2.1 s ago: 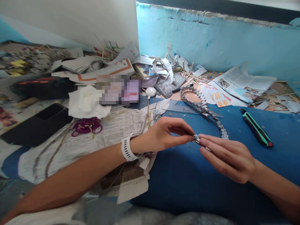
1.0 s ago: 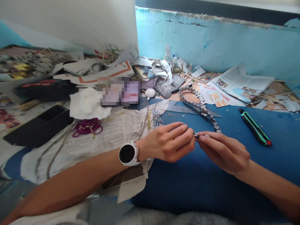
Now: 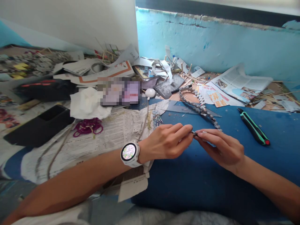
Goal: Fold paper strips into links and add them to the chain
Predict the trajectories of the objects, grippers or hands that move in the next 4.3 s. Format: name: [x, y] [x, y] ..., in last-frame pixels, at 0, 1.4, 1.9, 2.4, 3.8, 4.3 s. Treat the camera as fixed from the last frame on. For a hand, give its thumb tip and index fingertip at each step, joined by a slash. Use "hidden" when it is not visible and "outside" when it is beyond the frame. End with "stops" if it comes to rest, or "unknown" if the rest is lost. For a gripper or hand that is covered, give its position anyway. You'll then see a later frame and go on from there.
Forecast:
small folded paper link: [201, 133] [205, 132] [214, 133] [217, 135] [204, 132] [202, 135]
left hand: [189, 138]/[189, 137] [194, 135]/[192, 127] [195, 140]/[197, 132] [197, 142]/[197, 132] [197, 142]/[199, 134] [195, 140]/[201, 132]
right hand: [200, 142]/[197, 136] [208, 138]/[204, 127] [211, 133]/[209, 130] [210, 133]/[212, 127] [204, 138]/[210, 134] [205, 139]/[210, 137]

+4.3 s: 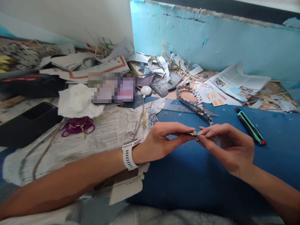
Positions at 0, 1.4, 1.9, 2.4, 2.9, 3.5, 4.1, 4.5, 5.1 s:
right hand: [201, 139]/[207, 138] [199, 136]/[202, 130] [201, 137]/[200, 132] [198, 142]/[194, 136] [199, 140]/[196, 136] [199, 136]/[195, 132] [198, 139]/[195, 135] [199, 138]/[196, 134] [198, 138]/[202, 134]

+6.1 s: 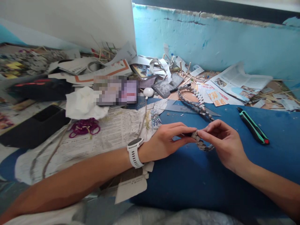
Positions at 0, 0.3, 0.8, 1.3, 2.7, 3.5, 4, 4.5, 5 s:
small folded paper link: [195, 134] [195, 131] [196, 133] [196, 135] [194, 144] [193, 146] [194, 145] [195, 147] [194, 139]
left hand: [194, 143]/[200, 131] [195, 141]/[195, 126] [193, 142]/[198, 133] [193, 143]/[200, 135] [192, 145]/[192, 144] [191, 147]/[192, 141] [191, 149]/[193, 145] [193, 146]/[193, 146] [192, 137]/[191, 138]
right hand: [200, 134]/[208, 132] [200, 134]/[207, 130] [202, 140]/[201, 137] [199, 138]/[199, 136] [198, 153]/[194, 145] [199, 153]/[194, 148] [199, 152]/[195, 146] [198, 155]/[195, 147] [197, 148]/[196, 135]

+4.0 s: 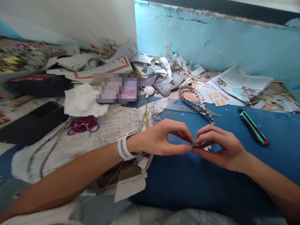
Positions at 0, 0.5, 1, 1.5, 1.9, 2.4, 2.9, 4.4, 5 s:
woven paper chain: [209, 116] [208, 116] [209, 116] [210, 116] [210, 116] [210, 116] [211, 117] [224, 117] [227, 119]
small folded paper link: [195, 145] [195, 147] [194, 139] [195, 129] [193, 127] [195, 136] [192, 137] [191, 129] hidden
left hand: [191, 148]/[193, 145] [194, 146]/[194, 146] [193, 137]/[191, 138] [192, 130]/[189, 131] [192, 130]/[187, 131] [191, 141]/[195, 137] [192, 143]/[189, 141] [191, 130]/[188, 131] [186, 116]/[182, 116]
right hand: [199, 151]/[195, 145] [198, 155]/[195, 147] [197, 148]/[196, 135] [198, 140]/[199, 131] [200, 136]/[200, 130] [199, 140]/[195, 137] [198, 142]/[193, 140] [194, 133]/[190, 129] [216, 103]/[214, 97]

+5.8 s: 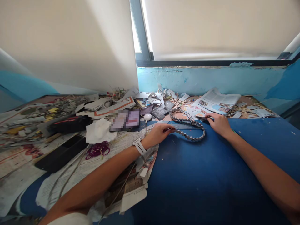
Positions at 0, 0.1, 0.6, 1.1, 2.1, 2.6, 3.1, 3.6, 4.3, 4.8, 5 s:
woven paper chain: [201, 127] [200, 126] [193, 123] stops
orange printed paper strip: [202, 116] [201, 114] [184, 132] [184, 130] [185, 134] [184, 130] [183, 130] [186, 132] [185, 134] [186, 134] [186, 137]
left hand: [175, 130]/[176, 129] [176, 131]/[177, 125] [178, 131]/[179, 129] [179, 132]/[179, 126] [180, 131]/[180, 130] [179, 133]/[181, 128] [180, 133]/[177, 130] [181, 140]/[185, 135] [183, 138]/[184, 134] [183, 137]/[184, 134] [185, 143]/[186, 141]
right hand: [206, 117]/[205, 116] [206, 115]/[205, 114] [192, 130]/[190, 127] [191, 134]/[188, 128] [191, 134]/[189, 133] [191, 135]/[188, 132] [191, 134]/[191, 130] [191, 133]/[193, 131] [189, 138]/[189, 135] [189, 136]/[190, 132] [189, 136]/[191, 128]

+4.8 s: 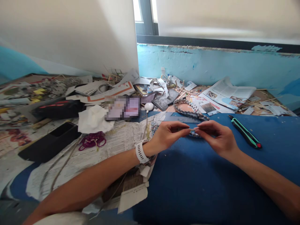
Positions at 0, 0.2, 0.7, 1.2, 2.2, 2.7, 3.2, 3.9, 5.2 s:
orange printed paper strip: [193, 129] [193, 133] [196, 133] [196, 148] [192, 133] [193, 133] [192, 133] [194, 129] [192, 133]
left hand: [191, 133]/[191, 129] [193, 140]/[193, 137] [195, 144]/[194, 141] [194, 147]/[200, 146] [193, 140]/[191, 136] [194, 141]/[194, 136] [191, 138]/[191, 135] [192, 138]/[191, 132] [193, 136]/[192, 132]
right hand: [197, 132]/[198, 128] [197, 133]/[200, 123] [200, 128]/[202, 118] [197, 134]/[200, 125] [197, 136]/[199, 129] [196, 137]/[200, 130] [196, 134]/[197, 132] [197, 138]/[194, 134] [194, 139]/[196, 136]

